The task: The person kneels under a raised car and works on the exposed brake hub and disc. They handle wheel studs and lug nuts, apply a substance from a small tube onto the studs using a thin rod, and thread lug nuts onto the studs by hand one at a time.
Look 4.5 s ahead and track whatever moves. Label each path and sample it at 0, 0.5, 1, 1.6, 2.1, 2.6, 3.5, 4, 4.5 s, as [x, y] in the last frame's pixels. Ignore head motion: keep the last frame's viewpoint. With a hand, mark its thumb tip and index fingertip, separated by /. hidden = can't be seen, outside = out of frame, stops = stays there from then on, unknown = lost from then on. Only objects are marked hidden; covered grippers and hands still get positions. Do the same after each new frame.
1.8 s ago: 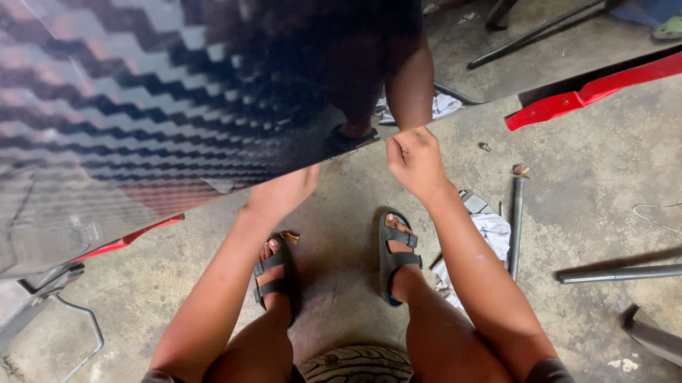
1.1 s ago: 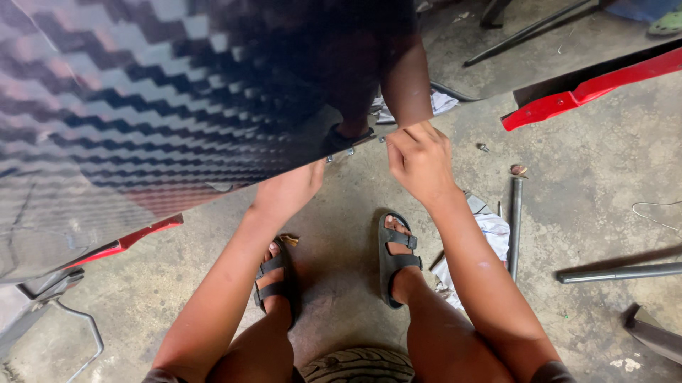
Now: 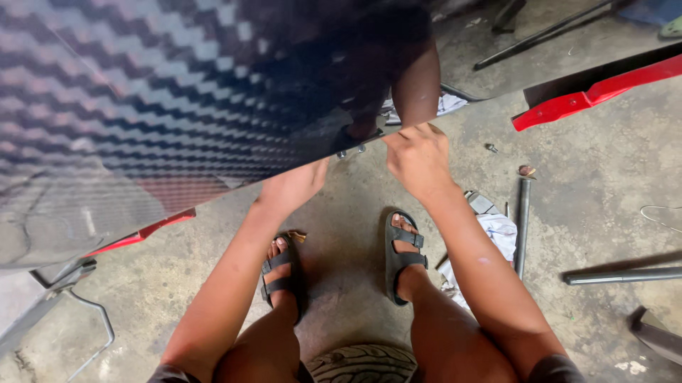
left hand: [343, 134]/[347, 108] [363, 129]/[357, 108] [367, 124]/[373, 92] [359, 133]/[359, 112] [354, 136]/[357, 115] [346, 135]/[351, 108] [353, 135]/[356, 116] [345, 134]/[350, 110] [351, 135]/[353, 112]
right hand: [379, 135]/[360, 116] [398, 127]/[391, 117] [406, 114]/[401, 108] [415, 115]/[409, 109] [412, 123]/[402, 114] [401, 123]/[390, 114] [405, 126]/[394, 117] [402, 125]/[392, 116] [407, 124]/[399, 115]

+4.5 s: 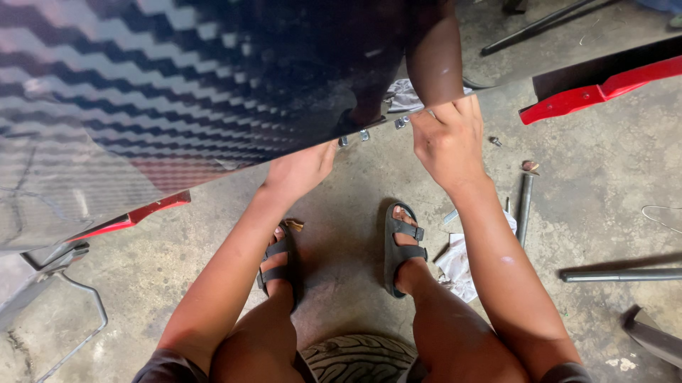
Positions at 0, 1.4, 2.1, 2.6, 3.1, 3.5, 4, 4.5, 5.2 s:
light blue hacksaw blade: hidden hidden [247, 164] [243, 171] [339, 130] [339, 130] [320, 146] [306, 134] [326, 169]
left hand: [352, 123]/[355, 99] [340, 125]/[348, 98] [343, 123]/[355, 90] [326, 130]/[335, 104] [349, 125]/[357, 104] [349, 123]/[361, 99] [325, 141]/[327, 131] [307, 134]/[304, 130] [325, 168]/[322, 167]
right hand: [411, 114]/[403, 104] [403, 123]/[384, 105] [407, 118]/[390, 103] [387, 129]/[362, 108] [415, 116]/[390, 97] [413, 116]/[391, 99] [389, 129]/[368, 105] [392, 139]/[391, 130] [396, 178]/[395, 167]

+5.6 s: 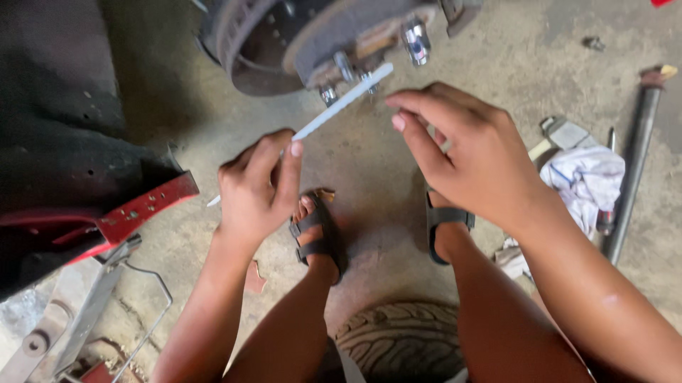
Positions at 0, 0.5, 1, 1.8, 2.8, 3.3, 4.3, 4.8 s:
light blue hacksaw blade: [306, 131] [292, 124] [281, 113] [271, 98] [267, 147] [274, 110] [254, 116] [252, 129]
brake disc and hub with studs: [320, 32] [320, 32] [320, 32] [320, 32] [325, 21] [309, 19] [309, 19] [319, 33]
left hand: [292, 144]/[292, 140] [283, 133]/[280, 126] [273, 124]/[269, 119] [257, 106]/[244, 102] [247, 100]/[222, 94] [285, 127]/[269, 137] [252, 123]/[242, 125] [264, 130]/[247, 139]
right hand: [399, 123]/[393, 103] [385, 90]/[377, 59] [363, 92]/[359, 81] [357, 87]/[348, 89] [328, 107]/[339, 117] [357, 90]/[339, 51] [359, 71]/[371, 50] [322, 102]/[337, 111]

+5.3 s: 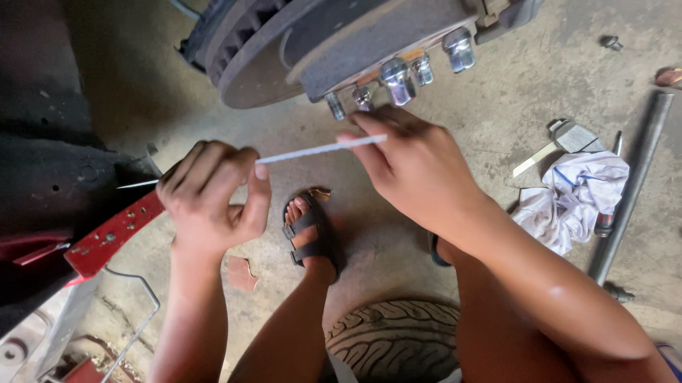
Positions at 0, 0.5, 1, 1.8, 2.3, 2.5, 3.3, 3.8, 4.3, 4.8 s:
light blue hacksaw blade: [272, 160] [273, 135] [274, 140] [278, 140] [279, 140] [278, 141] [279, 142] [268, 147] [283, 143] [270, 145]
left hand: [255, 163]/[251, 163] [264, 138]/[255, 134] [257, 168]/[251, 148] [262, 164]/[257, 145] [265, 162]/[258, 143] [264, 158]/[253, 152] [273, 147]/[262, 137] [269, 152]/[256, 139] [269, 156]/[263, 143] [252, 164]/[252, 147]
right hand: [347, 138]/[353, 115] [392, 107]/[382, 98] [388, 110]/[380, 99] [392, 112]/[377, 96] [409, 115]/[383, 98] stops

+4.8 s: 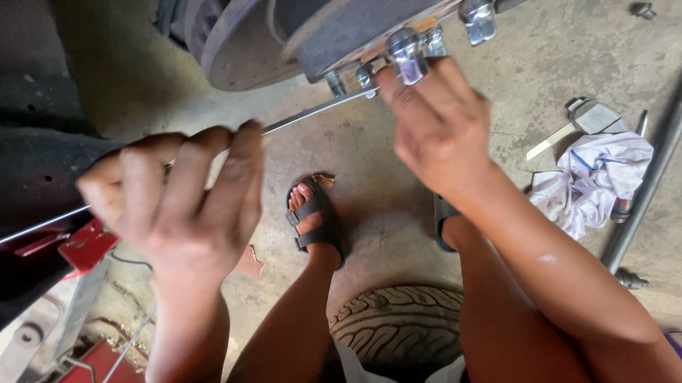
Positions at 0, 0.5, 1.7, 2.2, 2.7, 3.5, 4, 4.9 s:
light blue hacksaw blade: [266, 130] [266, 132] [244, 153] [286, 122] [221, 139] [195, 141] [246, 133] [275, 129]
left hand: [246, 150]/[245, 132] [254, 147]/[249, 132] [237, 164]/[226, 140] [264, 155]/[260, 121] [223, 175]/[202, 142] [181, 178]/[167, 156] [207, 182]/[205, 158] [217, 173]/[218, 152]
right hand: [417, 98]/[386, 73] [413, 99]/[381, 71] [397, 101]/[370, 83] [402, 97]/[386, 82] [403, 113]/[384, 86] [404, 108]/[373, 87] stops

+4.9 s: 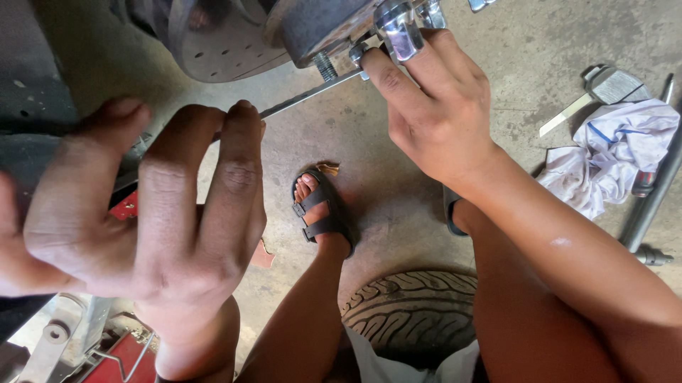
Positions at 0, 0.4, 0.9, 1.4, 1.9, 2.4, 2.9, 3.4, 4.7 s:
light blue hacksaw blade: [266, 113] [242, 121] [274, 108] [279, 102] [224, 123] [241, 127] [254, 124] [267, 129] [261, 126]
left hand: [207, 163]/[206, 140] [199, 155]/[196, 132] [213, 155]/[210, 132] [216, 146]/[217, 125] [195, 150]/[195, 129] [221, 141]/[223, 128] [235, 139]/[241, 127] [230, 145]/[234, 154] [224, 149]/[229, 135]
right hand: [409, 80]/[374, 60] [397, 80]/[362, 59] [398, 83]/[369, 53] [396, 89]/[361, 58] [389, 87]/[359, 62] [414, 77]/[375, 59] [418, 70]/[374, 55] [412, 61]/[362, 48] [412, 82]/[368, 70]

